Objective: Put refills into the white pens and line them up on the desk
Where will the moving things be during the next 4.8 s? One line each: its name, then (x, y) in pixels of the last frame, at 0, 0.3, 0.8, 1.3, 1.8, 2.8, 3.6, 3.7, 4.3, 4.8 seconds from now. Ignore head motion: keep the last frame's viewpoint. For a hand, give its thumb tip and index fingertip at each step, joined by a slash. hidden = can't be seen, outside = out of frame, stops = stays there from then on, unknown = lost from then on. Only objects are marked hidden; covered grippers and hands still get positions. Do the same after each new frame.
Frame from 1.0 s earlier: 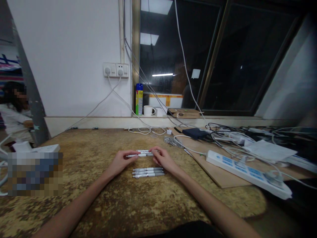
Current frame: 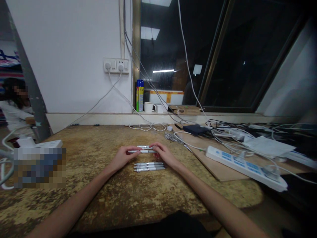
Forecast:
white pen with grey grip: (141, 151) (142, 152) (141, 152) (142, 153) (142, 152) (157, 137) (162, 134) (162, 135) (162, 134) (164, 132)
left hand: (140, 153)/(143, 150) (141, 153)/(143, 150) (140, 152)/(142, 150) (141, 153)/(143, 152) (141, 152)/(142, 149) (134, 138)/(138, 139) (133, 141)/(136, 142) (133, 141)/(136, 142) (134, 141)/(138, 142) (136, 142)/(139, 142)
right hand: (152, 147)/(149, 148) (152, 147)/(149, 149) (153, 147)/(149, 150) (152, 146)/(148, 149) (151, 148)/(148, 149) (162, 124)/(161, 127) (169, 123)/(166, 124) stops

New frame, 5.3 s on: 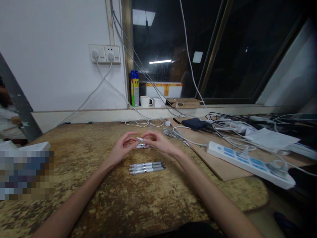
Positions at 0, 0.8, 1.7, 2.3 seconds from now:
white pen with grey grip: (141, 139) (144, 161) stops
left hand: (138, 143)/(139, 137) (135, 162)/(137, 162) (136, 149)/(134, 154) (125, 141)/(129, 137)
right hand: (143, 141)/(141, 140) (151, 160)/(151, 163) (156, 141)/(153, 143) (157, 141)/(153, 136)

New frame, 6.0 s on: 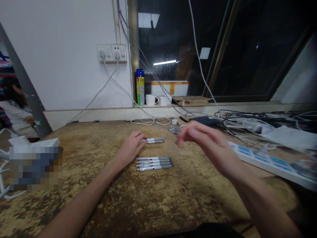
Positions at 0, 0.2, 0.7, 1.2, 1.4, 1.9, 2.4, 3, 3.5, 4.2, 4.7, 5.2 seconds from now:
white pen with grey grip: (153, 141) (151, 142) (151, 142) (152, 143) (154, 143) (150, 142) (151, 142) (151, 143) (151, 143) (143, 140) (144, 141) (138, 137)
thin pen refill: hidden hidden hidden hidden hidden hidden hidden hidden hidden (151, 139) (152, 140) (159, 133)
left hand: (147, 141)/(148, 142) (147, 142)/(148, 142) (150, 144)/(151, 143) (149, 146)/(150, 147) (149, 145)/(148, 148) (148, 144)/(148, 147) (149, 145)/(149, 147) (149, 146)/(149, 148) (150, 145)/(149, 150) (145, 142)/(150, 139) (146, 143)/(151, 141) (142, 138)/(145, 135)
right hand: (173, 137)/(166, 132) (162, 145)/(158, 138) (162, 144)/(161, 145) (167, 148)/(160, 147) (166, 147)/(160, 146) (155, 145)/(154, 144) (155, 142)/(154, 147) (154, 145)/(152, 143) (155, 143)/(153, 144) (163, 136)/(160, 134) (159, 139)/(159, 143) (167, 130)/(165, 135)

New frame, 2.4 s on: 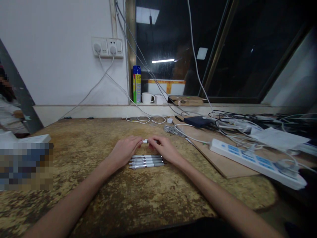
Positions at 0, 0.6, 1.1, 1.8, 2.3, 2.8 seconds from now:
white pen with grey grip: (145, 141) (145, 142) (145, 142) (137, 139) (138, 139) (132, 135)
thin pen refill: hidden hidden hidden (145, 137) (146, 139) (153, 131)
left hand: (142, 144)/(143, 145) (143, 144)/(143, 147) (143, 144)/(142, 149) (138, 140)/(144, 138) (139, 142)/(145, 140) (136, 136)/(139, 134)
right hand: (149, 141)/(148, 146) (147, 143)/(146, 142) (149, 142)/(147, 142) (156, 135)/(154, 133) (153, 137)/(152, 141) (161, 129)/(159, 133)

